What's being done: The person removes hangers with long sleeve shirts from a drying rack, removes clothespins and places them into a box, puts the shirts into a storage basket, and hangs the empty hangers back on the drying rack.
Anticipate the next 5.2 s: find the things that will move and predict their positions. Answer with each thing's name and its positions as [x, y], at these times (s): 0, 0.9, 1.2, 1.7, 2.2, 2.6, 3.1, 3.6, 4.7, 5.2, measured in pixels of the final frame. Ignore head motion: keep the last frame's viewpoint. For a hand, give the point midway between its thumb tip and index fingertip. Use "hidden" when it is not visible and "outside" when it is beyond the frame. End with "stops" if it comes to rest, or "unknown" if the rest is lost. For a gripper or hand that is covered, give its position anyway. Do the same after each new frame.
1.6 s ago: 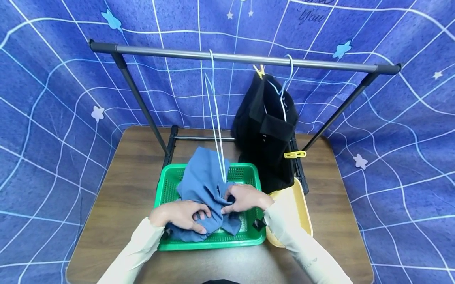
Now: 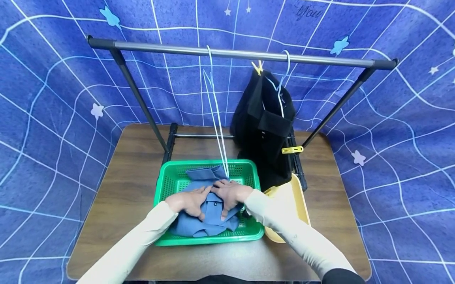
yellow clothespin: [292, 150] [292, 150] [292, 150] [292, 150] [292, 150] [292, 150] [292, 150] [292, 150] [295, 150] [309, 149]
left hand: [205, 201] [204, 200] [201, 191] [184, 181] [159, 166] [146, 149] [141, 124] [147, 110] [152, 111] [153, 112]
right hand: [210, 203] [208, 202] [210, 198] [220, 192] [244, 200] [268, 190] [289, 121] [281, 95] [268, 99] [275, 96]

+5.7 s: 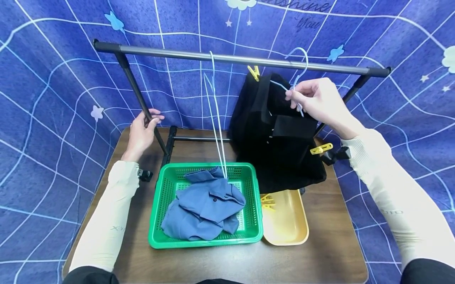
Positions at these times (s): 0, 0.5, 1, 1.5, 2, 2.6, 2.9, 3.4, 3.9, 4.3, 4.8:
black long sleeve shirt: [275, 138] [280, 140] [285, 148] [287, 162] [281, 169] [250, 176] [238, 175] [219, 176] stops
light blue wire hanger: [293, 89] [296, 94] [298, 105] [293, 128] [273, 145] [246, 154] [230, 156] [208, 158] [204, 160] [207, 161] [208, 161]
yellow clothespin: [255, 73] [242, 77] [237, 94] [230, 126] [213, 156] [184, 168] [171, 165] [148, 172] [142, 177] [147, 178] [148, 176]
yellow clothespin: [321, 149] [338, 146] [345, 151] [347, 161] hidden hidden hidden hidden hidden hidden hidden
left hand: [155, 115] [155, 115] [155, 115] [154, 115] [154, 116] [154, 116] [154, 115] [152, 120] [150, 121] [142, 127] [134, 141]
right hand: [283, 98] [288, 99] [293, 113] [287, 133] [273, 150] [244, 161] [227, 163] [207, 164] [201, 165] [204, 165] [205, 166]

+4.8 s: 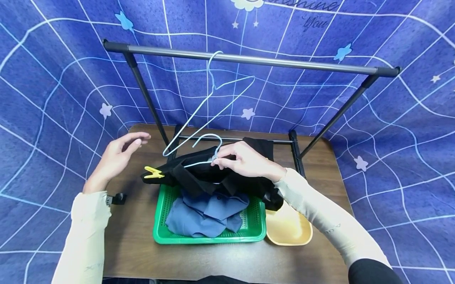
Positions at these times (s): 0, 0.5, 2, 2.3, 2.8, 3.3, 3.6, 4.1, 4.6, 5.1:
black long sleeve shirt: [223, 175] [224, 174] [225, 173] [224, 176] [226, 167] [231, 160] stops
light blue wire hanger: [213, 159] [214, 158] [221, 157] [215, 157] [225, 155] stops
yellow clothespin: [154, 173] [156, 170] [159, 165] [160, 165] [160, 162] [161, 161] [160, 160] [160, 159] [158, 159] [155, 157]
left hand: [141, 139] [150, 174] [150, 171] stops
right hand: [210, 164] [211, 162] [223, 135] [200, 138] [159, 160] [151, 166] [153, 167] [153, 167] [151, 166] [147, 162]

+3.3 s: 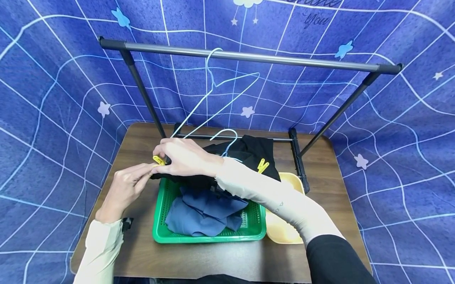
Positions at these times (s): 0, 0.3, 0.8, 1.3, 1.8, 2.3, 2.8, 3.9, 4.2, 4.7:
black long sleeve shirt: [230, 159] [230, 157] [230, 157] [229, 157] [229, 157] [230, 157] [218, 175] [225, 169] [224, 166] [223, 165]
light blue wire hanger: [225, 153] [225, 153] [225, 154] [225, 154] [226, 154] [226, 151] [231, 139] [218, 153] [213, 148] [210, 143]
yellow clothespin: [159, 161] [159, 160] [159, 159] [157, 159] [153, 157] [157, 148] [173, 138] [274, 133] [289, 156] [286, 191]
yellow clothespin: [263, 166] [263, 166] [261, 166] [260, 166] [261, 166] [260, 165] hidden [256, 163] [253, 157] [250, 152]
left hand: [151, 169] [150, 169] [151, 170] [150, 170] [150, 170] [151, 170] [151, 170] [148, 168] [144, 166] [140, 164]
right hand: [150, 166] [151, 167] [152, 167] [150, 166] [145, 162] [149, 157] [165, 141] [277, 135] [291, 158] [288, 193]

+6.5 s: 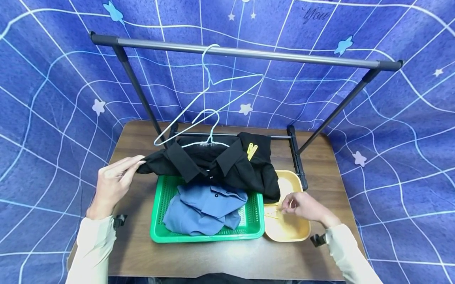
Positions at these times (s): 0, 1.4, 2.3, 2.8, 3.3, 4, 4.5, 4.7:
yellow clothespin: [252, 151] [251, 158] [251, 161] [251, 161] [251, 161] [255, 156] [267, 159] [274, 166]
right hand: [278, 210] [247, 156] [249, 161] [249, 161] [249, 161] [255, 156] [267, 160] [274, 167]

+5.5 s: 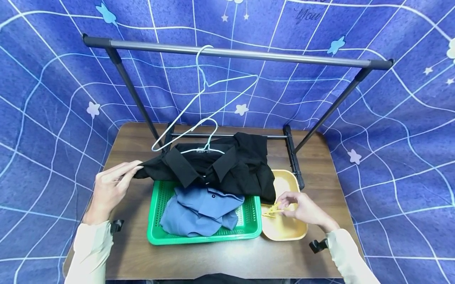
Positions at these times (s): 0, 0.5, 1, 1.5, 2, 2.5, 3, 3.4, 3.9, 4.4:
light blue wire hanger: [206, 148] [206, 149] [206, 149] [206, 150] [207, 151] [208, 151] [207, 153] [203, 154] [196, 155] [190, 160]
yellow clothespin: [273, 210] [273, 220] [274, 224] [274, 228] stops
left hand: [134, 167] [134, 168] [134, 168] [134, 168] [134, 169] [134, 170] [137, 171] [153, 170] [177, 161] [181, 164]
right hand: [274, 209] [271, 221] [272, 225] [274, 222] [255, 179] [231, 164] [231, 164] [230, 161] [226, 162] [223, 163]

